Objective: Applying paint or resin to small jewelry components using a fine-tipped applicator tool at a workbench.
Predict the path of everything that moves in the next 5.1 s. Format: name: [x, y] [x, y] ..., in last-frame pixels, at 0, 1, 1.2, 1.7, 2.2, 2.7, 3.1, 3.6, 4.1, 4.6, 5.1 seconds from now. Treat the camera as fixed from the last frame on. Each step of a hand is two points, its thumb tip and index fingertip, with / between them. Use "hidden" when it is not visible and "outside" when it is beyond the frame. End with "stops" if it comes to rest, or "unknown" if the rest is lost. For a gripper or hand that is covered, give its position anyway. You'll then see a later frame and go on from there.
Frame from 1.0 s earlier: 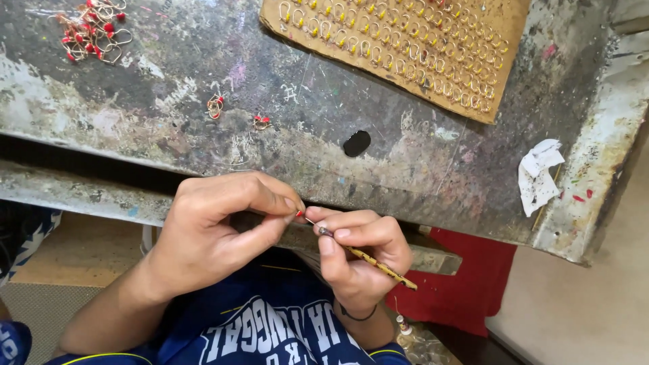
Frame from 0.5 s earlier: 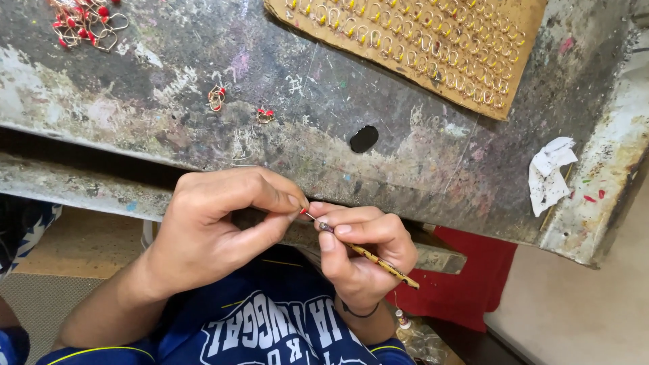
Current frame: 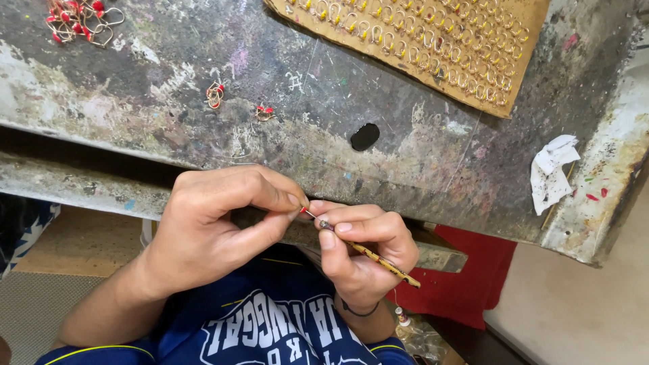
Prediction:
fine-tipped applicator with yellow-brown handle: [368, 252] [367, 253] [367, 253] [368, 253] [447, 192] [437, 181] [451, 233] [365, 262] stops
left hand: [295, 207]/[291, 214] [297, 207]/[290, 215] [297, 208]/[290, 214] [297, 208]/[290, 214] [291, 213]/[288, 221] [289, 212]/[290, 221] [287, 214]/[285, 223] stops
right hand: [326, 230]/[344, 233] [326, 229]/[343, 233] [325, 230]/[344, 234] [331, 230]/[350, 233] [410, 156]/[412, 158] [401, 150]/[403, 150] [413, 201]/[426, 200] [322, 240]/[341, 245] stops

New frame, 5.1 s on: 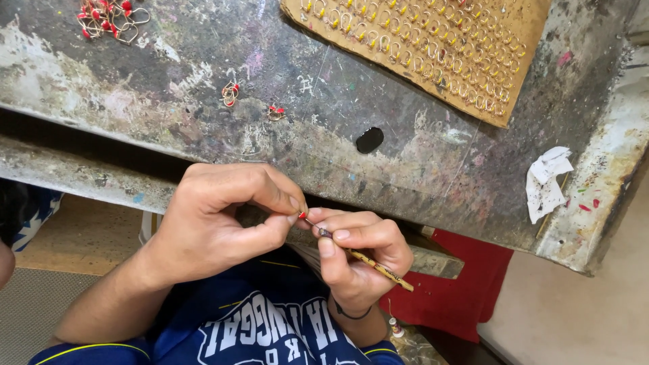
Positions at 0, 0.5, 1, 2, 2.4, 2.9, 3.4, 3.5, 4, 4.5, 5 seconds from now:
fine-tipped applicator with yellow-brown handle: [364, 259] [364, 258] [363, 258] [363, 257] [363, 257] [439, 286] [548, 238] [541, 235] [495, 288] [363, 271] [361, 261]
right hand: [324, 236]/[340, 241] [323, 237]/[340, 240] [324, 236]/[341, 239] [324, 236]/[340, 239] [324, 236]/[342, 239] [411, 260]/[431, 259] [544, 207]/[552, 216] [536, 209]/[545, 214] [477, 255]/[488, 255] [331, 248]/[350, 252] [326, 240]/[344, 245]

